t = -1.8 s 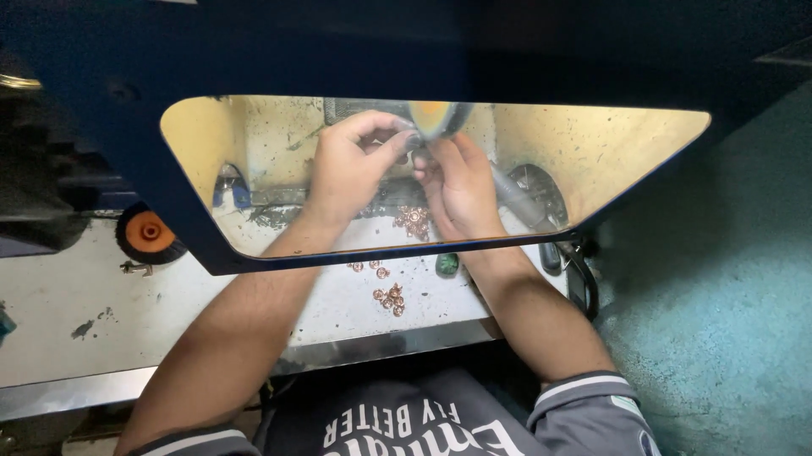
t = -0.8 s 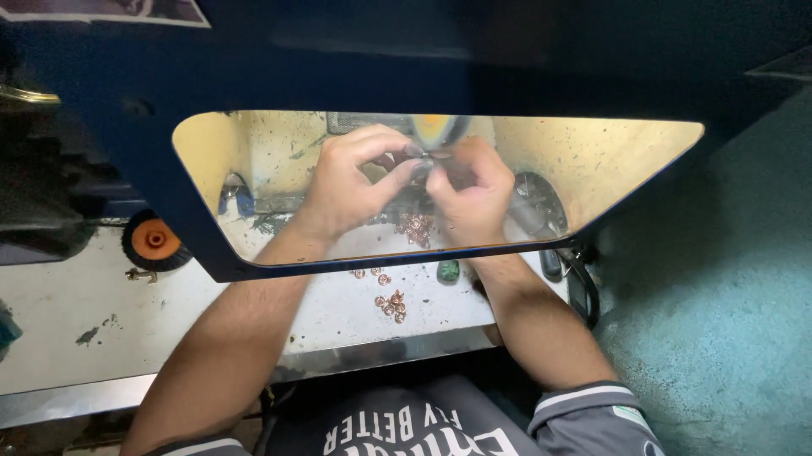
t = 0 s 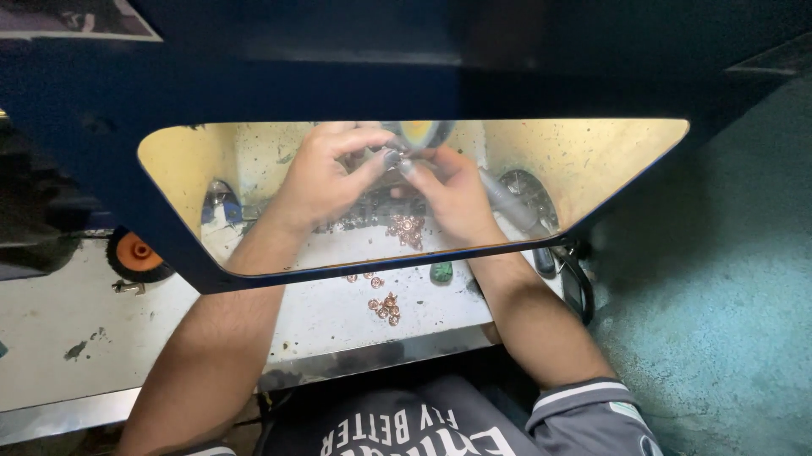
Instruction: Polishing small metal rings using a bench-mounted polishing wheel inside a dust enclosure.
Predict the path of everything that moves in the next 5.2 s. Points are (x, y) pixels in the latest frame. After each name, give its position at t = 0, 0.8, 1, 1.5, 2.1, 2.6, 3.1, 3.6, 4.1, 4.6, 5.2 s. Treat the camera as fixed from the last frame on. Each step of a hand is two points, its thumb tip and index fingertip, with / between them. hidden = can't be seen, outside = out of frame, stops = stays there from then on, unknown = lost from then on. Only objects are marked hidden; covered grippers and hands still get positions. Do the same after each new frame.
small metal ring: (398, 151) (407, 145) (405, 148) (412, 174) (408, 144) (413, 154) (409, 144) (413, 154) (414, 154) (411, 149) (416, 157)
left hand: (392, 152)/(403, 144) (400, 141)/(400, 131) (400, 139)/(398, 130) (403, 174)/(408, 163) (399, 145)/(400, 134) (406, 160)/(404, 151) (408, 148)/(403, 139) (406, 164)/(409, 155) (410, 156)/(405, 152) (403, 147)/(402, 146) (409, 159)/(405, 155)
right hand: (394, 168)/(391, 155) (413, 152)/(414, 151) (412, 152)/(415, 155) (410, 181)/(410, 180) (414, 150)/(415, 154) (414, 160)/(415, 170) (414, 150)/(422, 159) (415, 157)/(414, 151) (418, 158)/(413, 154) (413, 143)/(405, 139) (418, 161)/(423, 150)

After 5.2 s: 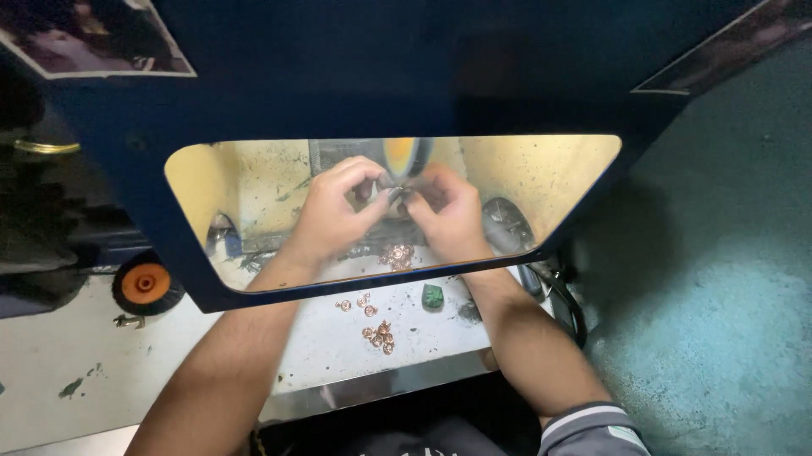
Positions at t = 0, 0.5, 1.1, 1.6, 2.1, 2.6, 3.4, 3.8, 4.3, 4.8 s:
small metal ring: (401, 190) (375, 171) (368, 164) (375, 167) (386, 178) (393, 178) (394, 178) (392, 184) stops
green polishing compound block: (433, 296) (433, 296) (397, 190) (417, 240) (437, 288) stops
left hand: (394, 191)/(390, 187) (374, 170)/(373, 164) (368, 163)/(370, 161) (374, 170)/(375, 165) (383, 179)/(387, 174) (392, 174)/(392, 164) (390, 177)/(391, 173) (390, 185)/(389, 176) (392, 174)/(395, 177) (396, 186)/(394, 176)
right hand: (403, 194)/(407, 185) (410, 253)/(416, 232) (396, 208)/(423, 173) (425, 255)/(441, 220) (393, 181)/(395, 168) (395, 184)/(396, 178) (400, 180)/(397, 185) (395, 195)/(399, 190) (399, 185)/(402, 182) (402, 190)/(403, 183)

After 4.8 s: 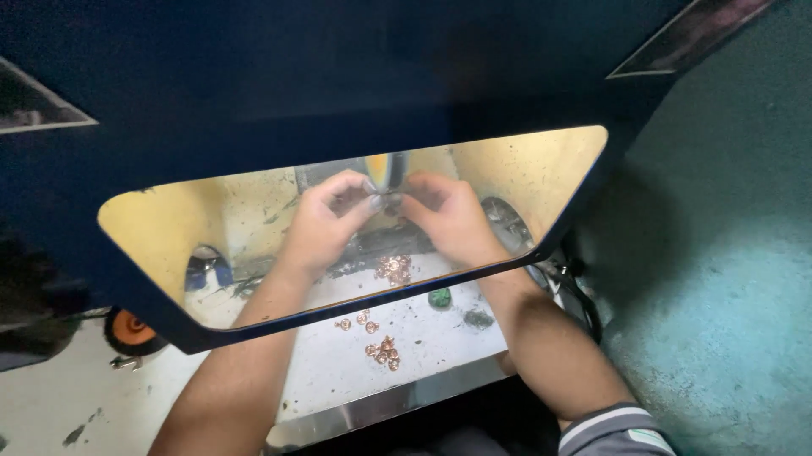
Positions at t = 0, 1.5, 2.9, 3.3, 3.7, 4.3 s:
small metal ring: (386, 196) (394, 196) (387, 193) (385, 193) (379, 192) (394, 213)
left hand: (384, 197)/(382, 187) (390, 202)/(390, 194) (388, 183)/(392, 183) (387, 188)/(390, 190) (386, 191)/(388, 190) (394, 221)/(392, 214)
right hand: (391, 200)/(392, 193) (395, 200)/(401, 197) (388, 193)/(391, 197) (389, 193)/(392, 198) (389, 195)/(391, 195) (389, 238)/(394, 223)

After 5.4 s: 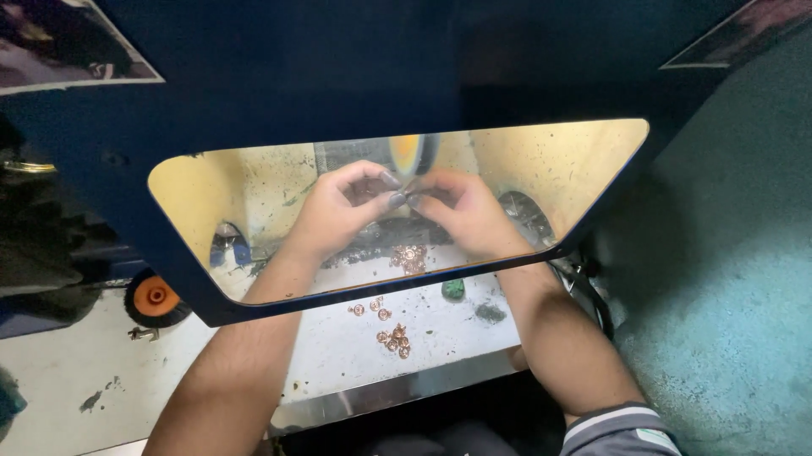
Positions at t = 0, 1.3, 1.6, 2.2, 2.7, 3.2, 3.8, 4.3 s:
left hand: (402, 196)/(399, 181) (400, 180)/(400, 171) (403, 181)/(404, 174) (403, 186)/(401, 178) (394, 188)/(394, 183) (387, 184)/(398, 178) (398, 179)/(398, 172) (400, 180)/(401, 173)
right hand: (411, 201)/(404, 194) (412, 184)/(414, 187) (414, 183)/(417, 186) (411, 186)/(416, 190) (395, 194)/(408, 191) (397, 199)/(397, 185) (410, 178)/(412, 175) (407, 177)/(411, 178)

